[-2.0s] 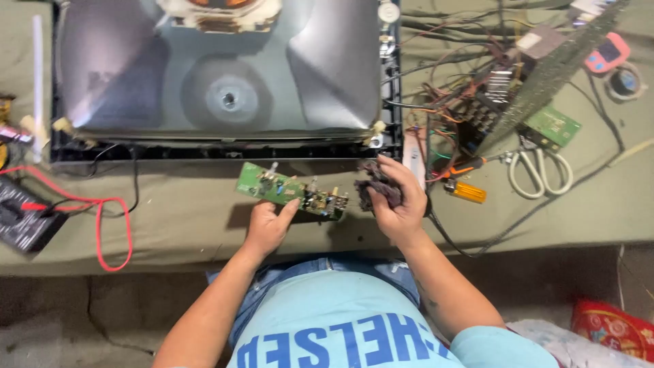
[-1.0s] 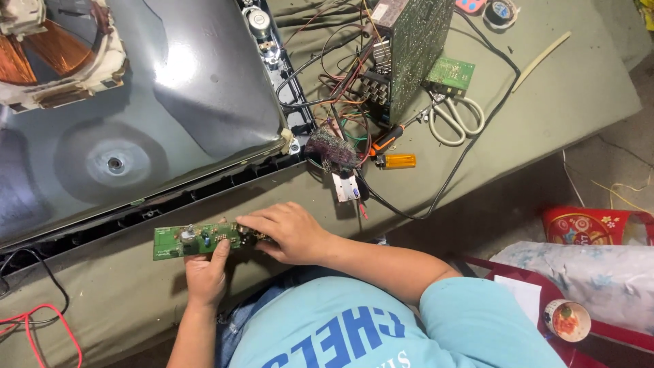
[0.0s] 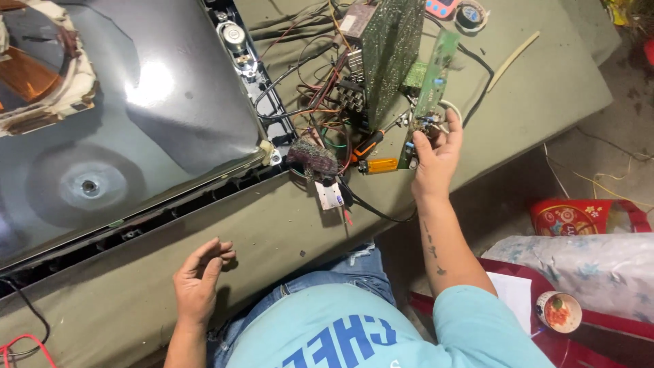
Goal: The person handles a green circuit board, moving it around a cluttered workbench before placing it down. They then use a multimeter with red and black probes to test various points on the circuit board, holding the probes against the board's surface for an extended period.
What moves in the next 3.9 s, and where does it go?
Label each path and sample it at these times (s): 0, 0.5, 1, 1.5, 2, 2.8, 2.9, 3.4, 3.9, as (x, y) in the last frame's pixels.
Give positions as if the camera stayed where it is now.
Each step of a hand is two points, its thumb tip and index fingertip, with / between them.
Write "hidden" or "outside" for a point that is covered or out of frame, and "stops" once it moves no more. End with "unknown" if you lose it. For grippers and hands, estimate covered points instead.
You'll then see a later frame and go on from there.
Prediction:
long narrow green circuit board: (429, 97) (450, 115) (432, 123) stops
rectangular green and brown circuit board: (416, 78) (416, 78) (416, 78) (416, 75) (415, 61) (409, 46) (408, 48) (422, 53) (466, 46)
large green TV main board: (388, 53) (388, 53) (388, 53) (388, 53) (388, 53) (388, 53) (388, 53) (374, 43) (375, 44)
left hand: (218, 259)/(218, 242) (220, 257)/(220, 241) (225, 256)/(224, 241) (223, 256)/(221, 241) (224, 256)/(222, 240) (320, 123)/(304, 81) (332, 91)/(315, 47) (312, 83)/(302, 62) (310, 80)/(302, 59)
right hand: (417, 133)/(449, 112) (441, 135)/(468, 116) (416, 94)/(442, 60) (410, 99)/(426, 61) (416, 78)/(436, 58) (411, 68)/(430, 42) (411, 70)/(431, 46) (425, 65)/(446, 45) (462, 75)/(500, 44)

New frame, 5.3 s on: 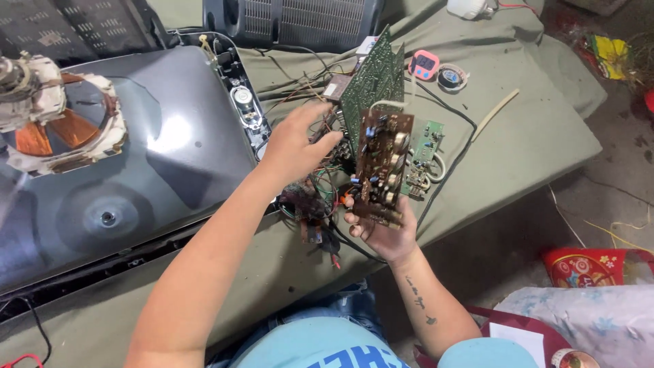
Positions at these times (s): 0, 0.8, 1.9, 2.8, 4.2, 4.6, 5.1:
rectangular green and brown circuit board: (382, 169) (227, 258) (221, 270) stops
large green TV main board: (370, 90) (273, 190) stops
left hand: (340, 134)/(330, 107) (230, 291)/(211, 255) (113, 329)/(109, 319) outside outside outside outside
right hand: (410, 196)/(359, 194) (238, 281)/(219, 254) (249, 283)/(243, 245) (246, 279)/(242, 246) stops

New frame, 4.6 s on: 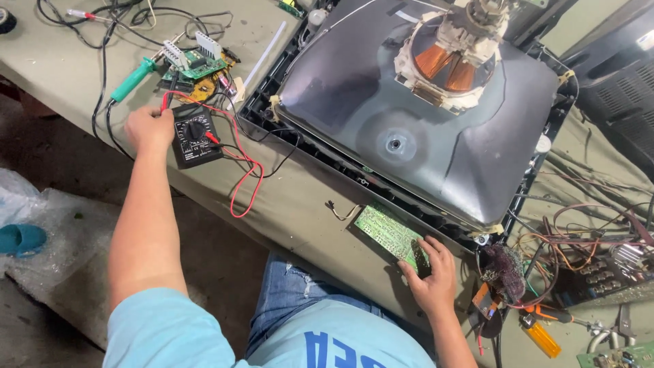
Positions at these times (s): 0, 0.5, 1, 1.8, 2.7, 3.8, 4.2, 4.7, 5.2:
red multimeter probe: (165, 104) (164, 95) (67, 95) (374, 284) (232, 197) (341, 218) (366, 222) (357, 232) (357, 234)
black multimeter probe: (172, 82) (170, 81) (55, 47) (395, 277) (478, 299) (565, 324) (462, 284) (442, 275) (446, 274)
left hand: (166, 111)/(168, 114) (173, 101)/(176, 105) (73, 83)/(81, 73) (372, 268)/(372, 263) (232, 201)/(218, 171) (125, 206)/(133, 219) (373, 226)/(380, 225) (372, 233)/(375, 230) (369, 233)/(373, 232)
right hand: (401, 262)/(419, 239) (400, 262)/(418, 239) (411, 261)/(428, 242) (388, 282)/(419, 254) (459, 289)/(466, 280) (559, 324)/(573, 301) (446, 271)/(445, 262) (421, 267)/(434, 252) (425, 261)/(434, 253)

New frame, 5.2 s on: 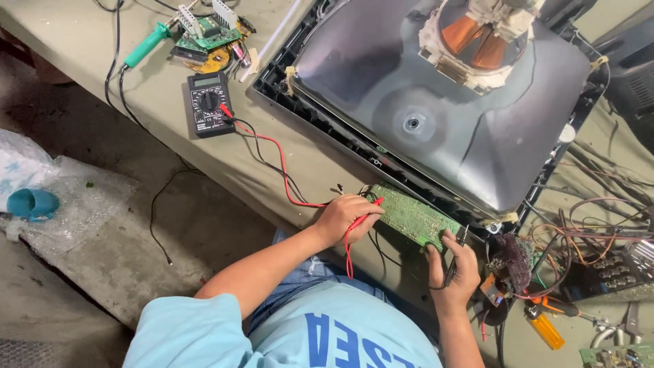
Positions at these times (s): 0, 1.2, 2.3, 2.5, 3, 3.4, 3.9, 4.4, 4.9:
red multimeter probe: (366, 215) (367, 212) (247, 123) (251, 125) (239, 125) (340, 173) (364, 198) (364, 198) (380, 215)
black multimeter probe: (455, 259) (454, 256) (493, 204) (484, 203) (471, 205) (429, 227) (446, 256) (447, 264) (444, 269)
left hand: (378, 215)/(382, 214) (378, 216)/(383, 213) (241, 111)/(265, 122) (245, 113)/(268, 123) (235, 109)/(257, 117) (346, 166)/(354, 172) (374, 195)/(374, 197) (373, 194)/(373, 196) (393, 216)/(393, 219)
right hand: (432, 246)/(443, 239) (433, 248)/(443, 239) (487, 199)/(458, 187) (477, 204)/(453, 189) (458, 206)/(438, 188) (420, 217)/(424, 195) (439, 245)/(442, 232) (442, 245)/(437, 240) (440, 249)/(440, 248)

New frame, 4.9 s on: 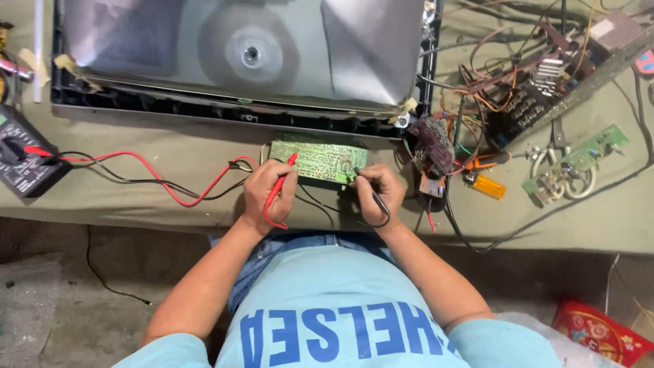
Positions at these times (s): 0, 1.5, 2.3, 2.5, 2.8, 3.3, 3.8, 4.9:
rectangular green and brown circuit board: (318, 162) (324, 155) (326, 151) stops
red multimeter probe: (281, 178) (269, 176) (261, 172) (260, 174) (259, 173) (287, 185) (313, 172) (6, 174)
black multimeter probe: (372, 193) (369, 178) (368, 177) (372, 177) (373, 175) (374, 201) (361, 184) (360, 179)
black multimeter with rotary dial: (20, 153) (20, 153) (20, 153) (20, 153) (20, 153) (20, 153) (20, 153) (3, 152)
left hand: (295, 172)/(297, 174) (281, 170)/(283, 168) (272, 168)/(277, 161) (271, 168)/(276, 164) (269, 169)/(275, 165) (303, 178)/(304, 180) (327, 168)/(330, 166) (24, 152)/(21, 156)
right hand: (360, 176)/(360, 174) (355, 166)/(354, 158) (351, 171)/(356, 157) (354, 168)/(359, 157) (354, 167)/(359, 158) (363, 188)/(350, 180) (349, 173)/(347, 171) (349, 172)/(342, 164)

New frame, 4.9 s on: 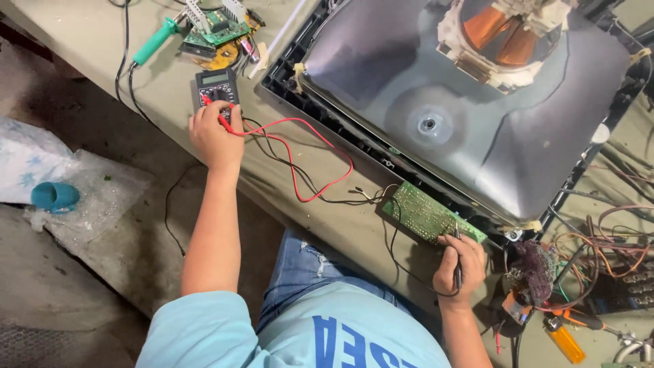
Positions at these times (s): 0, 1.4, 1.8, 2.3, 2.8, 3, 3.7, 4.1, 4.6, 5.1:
red multimeter probe: (217, 114) (199, 110) (208, 108) (186, 119) (417, 245) (420, 241) (419, 248) (418, 245) (415, 244) (423, 246)
black multimeter probe: (458, 261) (457, 261) (458, 260) (456, 266) (457, 271) (459, 271) (458, 277) (456, 275) (454, 274) (461, 277)
left hand: (236, 107)/(231, 108) (223, 100)/(209, 101) (217, 99)/(214, 99) (194, 110)/(196, 101) (430, 244)/(424, 241) (433, 240)/(428, 239) (435, 244)/(432, 243) (434, 242)/(431, 241) (435, 242)/(437, 238) (439, 244)/(436, 243)
right hand: (452, 249)/(446, 239) (449, 248)/(445, 238) (450, 249)/(446, 239) (447, 252)/(444, 243) (451, 267)/(444, 255) (456, 264)/(448, 250) (454, 256)/(449, 251) (453, 255)/(449, 249) (449, 251)/(447, 246) (456, 259)/(453, 253)

